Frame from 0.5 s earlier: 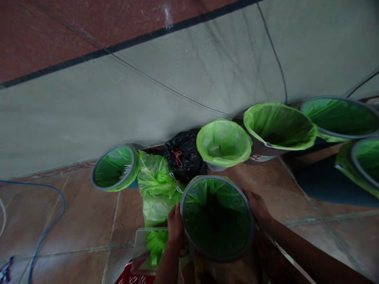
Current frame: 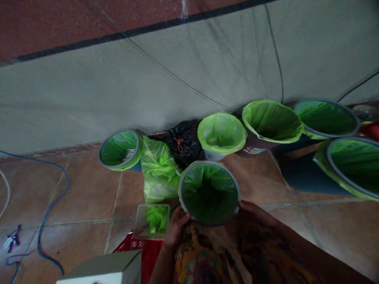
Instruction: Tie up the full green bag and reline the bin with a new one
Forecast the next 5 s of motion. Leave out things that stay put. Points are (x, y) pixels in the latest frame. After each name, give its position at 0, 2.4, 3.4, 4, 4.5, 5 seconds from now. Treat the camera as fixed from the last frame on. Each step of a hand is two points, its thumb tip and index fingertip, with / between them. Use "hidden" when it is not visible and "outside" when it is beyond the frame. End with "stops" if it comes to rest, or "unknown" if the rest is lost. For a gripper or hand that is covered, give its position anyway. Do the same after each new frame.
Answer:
grey-rimmed bin with fresh green liner: (209, 194) (211, 196) (213, 189) (214, 202) stops
left hand: (190, 213)/(189, 206) (185, 196)/(179, 185) (191, 175)/(183, 164) (186, 199)/(183, 200) (184, 186)/(185, 181) (184, 193)/(187, 194)
right hand: (238, 204)/(229, 205) (204, 183)/(198, 178) (208, 171)/(205, 168) (213, 187)/(208, 180) (230, 189)/(226, 185) (243, 205)/(239, 204)

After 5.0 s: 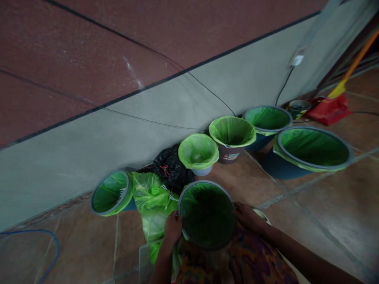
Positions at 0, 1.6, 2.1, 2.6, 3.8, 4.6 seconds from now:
grey-rimmed bin with fresh green liner: (207, 215) (211, 208) (210, 209) (208, 207) (264, 170) (265, 170)
right hand: (233, 211)/(231, 212) (202, 196)/(197, 196) (202, 198)/(199, 197) (235, 208)/(232, 204) (295, 172)/(290, 172) (287, 184)/(286, 184)

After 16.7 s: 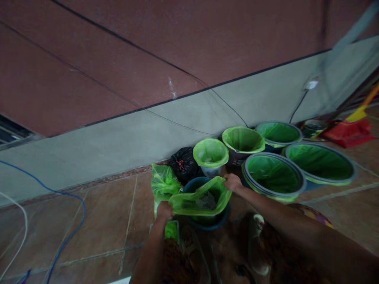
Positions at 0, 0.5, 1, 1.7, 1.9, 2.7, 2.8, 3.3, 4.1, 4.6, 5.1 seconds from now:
right hand: (225, 185)/(225, 184) (226, 174)/(226, 172) (233, 177)/(231, 176) (210, 196)/(206, 194) unknown

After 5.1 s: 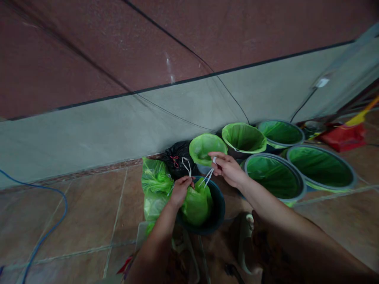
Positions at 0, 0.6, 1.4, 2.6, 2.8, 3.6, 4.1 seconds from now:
left hand: (194, 178)/(197, 182) (207, 185)/(207, 193) (198, 187)/(206, 184) (199, 181)/(202, 182) (200, 181)/(201, 182) (205, 185)/(201, 188) (200, 180)/(199, 183)
right hand: (210, 159)/(209, 156) (203, 168)/(202, 157) (203, 182)/(199, 182) (203, 179)/(204, 181) (203, 179)/(204, 183) (202, 183)/(204, 187) (197, 181)/(202, 189)

